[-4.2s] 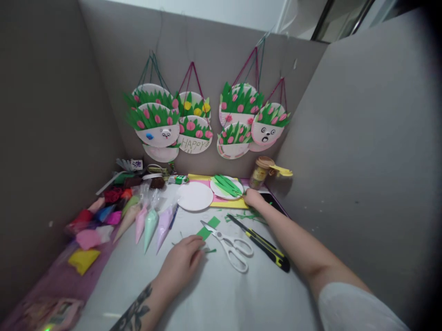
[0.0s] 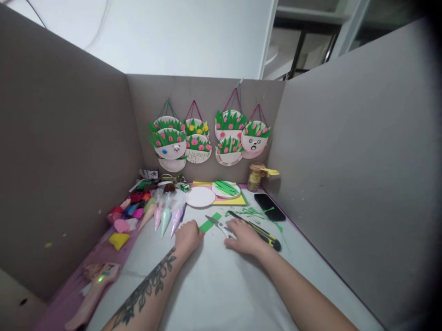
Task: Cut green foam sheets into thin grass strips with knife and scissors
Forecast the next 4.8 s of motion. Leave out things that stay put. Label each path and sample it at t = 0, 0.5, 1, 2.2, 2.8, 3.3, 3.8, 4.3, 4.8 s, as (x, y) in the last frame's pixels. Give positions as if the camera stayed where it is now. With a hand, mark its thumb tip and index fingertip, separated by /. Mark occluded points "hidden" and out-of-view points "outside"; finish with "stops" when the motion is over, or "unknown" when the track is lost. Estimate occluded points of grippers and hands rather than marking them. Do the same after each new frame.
green foam strip: (210, 222) (201, 219) (203, 213) (203, 229) stops
white-handled scissors: (222, 228) (239, 215) (258, 231) stops
left hand: (200, 231)/(196, 230) (194, 226)/(196, 225) (189, 218)/(192, 217) (195, 226)/(197, 222) (200, 231)/(202, 233) (198, 230)/(198, 231) (192, 230)/(194, 232) (194, 228)/(195, 231) (194, 226)/(193, 229)
right hand: (228, 238)/(227, 224) (244, 225)/(239, 217) (217, 245)/(208, 238) (212, 228)/(211, 228) stops

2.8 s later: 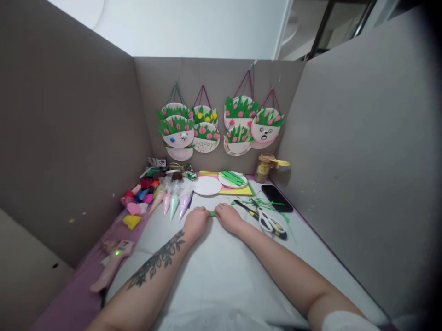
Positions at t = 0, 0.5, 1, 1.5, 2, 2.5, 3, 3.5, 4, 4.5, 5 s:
left hand: (207, 216)/(208, 219) (204, 215)/(204, 217) (199, 215)/(200, 218) (201, 214)/(201, 217) (201, 212)/(200, 215) (193, 214)/(193, 216) (199, 214)/(204, 215) (209, 219)/(210, 219) (203, 219)/(204, 219) unknown
right hand: (216, 212)/(216, 214) (216, 213)/(215, 214) (219, 213)/(219, 214) (217, 212)/(216, 214) (219, 212)/(217, 214) (223, 212)/(222, 212) (232, 214)/(227, 211) (224, 214)/(216, 212) (224, 223)/(217, 217) (235, 217)/(229, 213) (215, 224)/(209, 215)

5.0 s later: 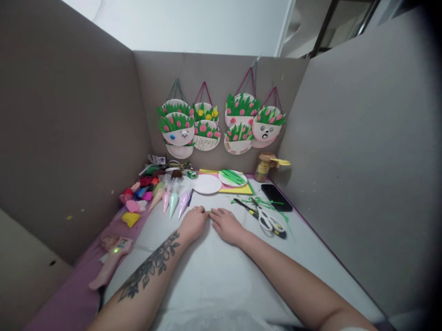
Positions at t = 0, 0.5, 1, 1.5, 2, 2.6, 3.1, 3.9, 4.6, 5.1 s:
left hand: (204, 219)/(209, 218) (189, 219)/(191, 222) (204, 216)/(206, 218) (202, 214)/(203, 216) (204, 214)/(205, 216) (201, 213)/(202, 217) (194, 213)/(194, 216) (204, 217)/(207, 217) (192, 220)/(193, 223) (195, 222)/(197, 222)
right hand: (215, 222)/(209, 214) (227, 219)/(226, 218) (217, 217)/(216, 219) (222, 212)/(221, 214) (214, 216)/(213, 217) (218, 212)/(217, 214) (224, 211)/(223, 213) (222, 215)/(211, 214) (230, 218)/(222, 218) (207, 224)/(197, 217)

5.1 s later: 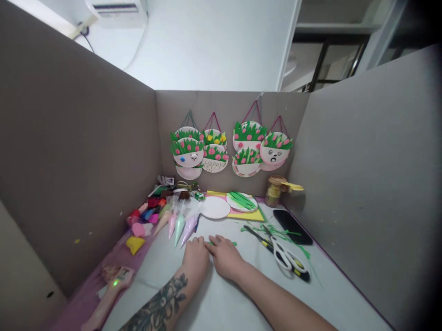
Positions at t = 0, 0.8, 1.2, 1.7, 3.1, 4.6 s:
green foam strip: (215, 244) (225, 242) (216, 243) (219, 241) (224, 241) (228, 243)
black and yellow utility knife: (279, 255) (279, 255) (279, 255) (264, 237) (265, 243) (264, 249)
left hand: (203, 252)/(204, 252) (218, 248)/(222, 244) (199, 247)/(200, 251) (197, 241)/(202, 240) (213, 242)/(217, 243) (219, 244)/(226, 243)
right hand: (215, 255)/(205, 245) (238, 255)/(228, 241) (240, 255)/(231, 242) (262, 239)/(262, 226) (267, 250)/(261, 239) (267, 251)/(256, 243)

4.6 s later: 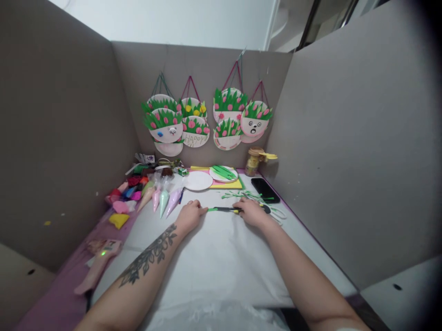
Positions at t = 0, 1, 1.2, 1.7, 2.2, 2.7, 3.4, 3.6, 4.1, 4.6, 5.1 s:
green foam strip: (209, 210) (206, 209) (207, 209) (204, 211) (202, 210) (202, 205) stops
black and yellow utility knife: (240, 211) (237, 210) (237, 210) (235, 211) (232, 208) (231, 206) (228, 203) (227, 203) (223, 204) (228, 207) (229, 206)
left hand: (201, 212)/(208, 210) (201, 214)/(207, 212) (202, 214)/(207, 212) (196, 216)/(196, 215) (194, 215)/(192, 217) (196, 210)/(193, 213) (196, 210)/(204, 207) (195, 212)/(203, 206) (196, 210)/(203, 206) (198, 209)/(203, 207) (190, 213)/(198, 210)
right hand: (241, 212)/(233, 207) (238, 211)/(228, 207) (236, 212)/(226, 207) (234, 213)/(224, 208) (231, 209)/(222, 206) (229, 206)/(221, 203) (229, 205)/(223, 199) (227, 205)/(221, 198) (225, 205)/(218, 200) (229, 208)/(223, 203) (229, 208)/(222, 203)

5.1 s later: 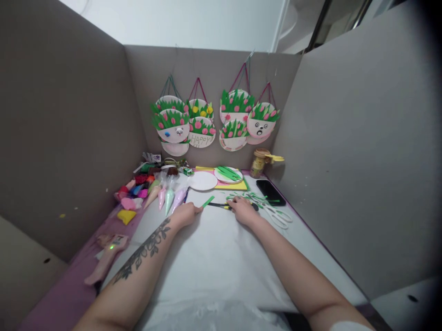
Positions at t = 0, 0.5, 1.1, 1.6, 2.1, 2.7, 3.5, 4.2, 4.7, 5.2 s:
black and yellow utility knife: (233, 207) (224, 205) (230, 208) (232, 211) (223, 209) (224, 213) (222, 215) (220, 218) stops
left hand: (195, 212)/(202, 210) (195, 213)/(203, 209) (194, 213)/(203, 210) (198, 213)/(199, 215) (198, 213)/(196, 216) (193, 215)/(195, 219) (192, 215)/(201, 211) (198, 212)/(200, 213) stops
right hand: (233, 209)/(226, 204) (225, 207)/(220, 203) (231, 211)/(225, 206) (233, 212)/(227, 209) (225, 211)/(220, 207) (224, 215)/(218, 210) (224, 218)/(218, 213) (221, 220)/(214, 214) (222, 222)/(215, 216) (224, 224)/(215, 218)

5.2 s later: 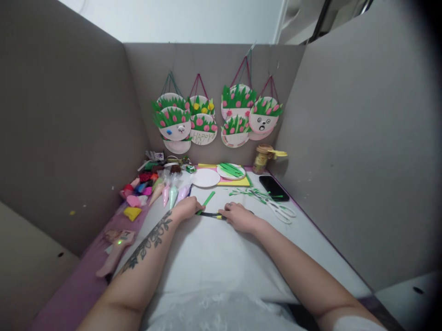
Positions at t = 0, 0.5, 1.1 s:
black and yellow utility knife: (226, 216) (235, 211) (236, 205)
right hand: (228, 219)/(219, 214) (234, 216)/(221, 210) (237, 208)/(233, 202)

